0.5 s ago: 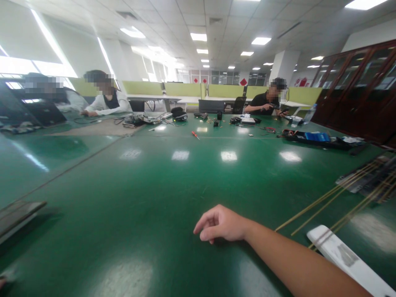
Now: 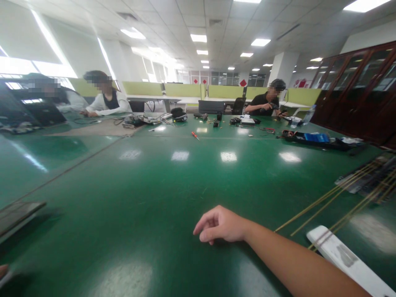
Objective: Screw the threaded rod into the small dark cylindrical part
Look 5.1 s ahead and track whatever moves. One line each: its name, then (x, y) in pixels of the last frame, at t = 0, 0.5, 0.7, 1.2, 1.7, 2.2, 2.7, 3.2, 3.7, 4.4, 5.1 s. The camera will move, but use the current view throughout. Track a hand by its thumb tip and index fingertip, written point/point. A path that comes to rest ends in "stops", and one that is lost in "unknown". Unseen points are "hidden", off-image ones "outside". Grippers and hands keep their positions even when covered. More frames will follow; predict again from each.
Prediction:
dark cylindrical part with threaded rod: hidden hidden (181, 190) (194, 206) (199, 210) stops
right hand: (199, 244)/(194, 236) (201, 226)/(196, 214) (210, 207)/(210, 191) (207, 218)/(204, 201) (206, 218)/(203, 210) (204, 218)/(203, 213) (203, 218)/(203, 216) (204, 218)/(204, 217) stops

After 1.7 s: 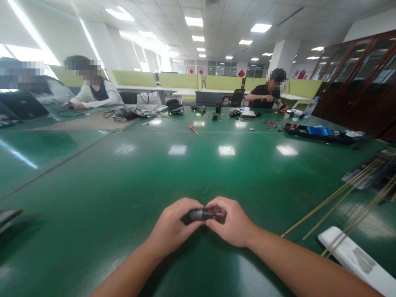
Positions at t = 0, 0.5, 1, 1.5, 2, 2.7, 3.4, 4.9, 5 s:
right hand: (210, 223)/(206, 214) (208, 223)/(206, 217) (207, 223)/(207, 221) (207, 222)/(207, 222) (207, 221)/(207, 221) (208, 223)/(208, 223) stops

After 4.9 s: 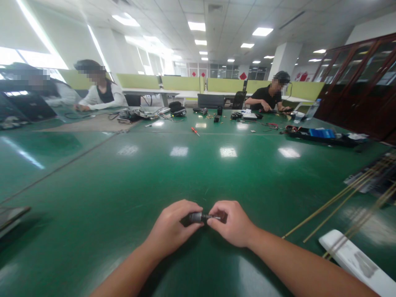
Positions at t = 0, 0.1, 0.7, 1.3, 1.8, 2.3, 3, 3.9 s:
dark cylindrical part with threaded rod: (200, 217) (200, 217) (199, 216) (196, 214) (196, 214) (195, 213) (194, 211) (193, 210)
left hand: (200, 222)/(202, 214) (200, 222)/(202, 213) (199, 221)/(201, 213) (196, 219)/(198, 211) (195, 218)/(197, 210) (193, 217)/(195, 209) (192, 215)/(194, 207) (192, 214)/(193, 206)
right hand: (210, 222)/(211, 223) (210, 222)/(211, 223) (211, 221)/(211, 223) (209, 219)/(211, 221) (211, 218)/(213, 221) (211, 217)/(213, 219) stops

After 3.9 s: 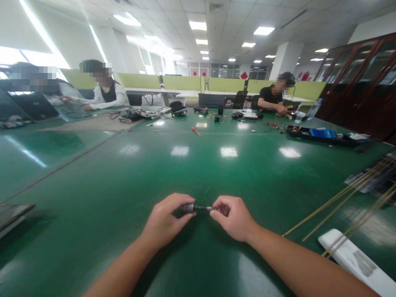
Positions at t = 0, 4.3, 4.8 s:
right hand: (213, 213)/(214, 215) (199, 247)/(196, 243) (208, 222)/(207, 206)

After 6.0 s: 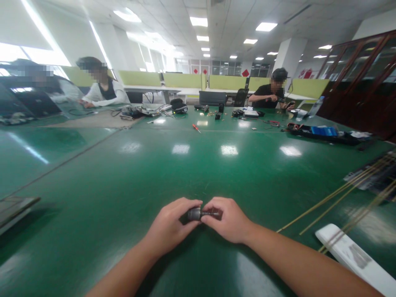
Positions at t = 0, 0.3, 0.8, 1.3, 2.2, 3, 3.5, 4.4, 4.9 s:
dark cylindrical part with threaded rod: (199, 214) (198, 215) (198, 214) (197, 214) (197, 214) (195, 212) (193, 212) (192, 209) (191, 209)

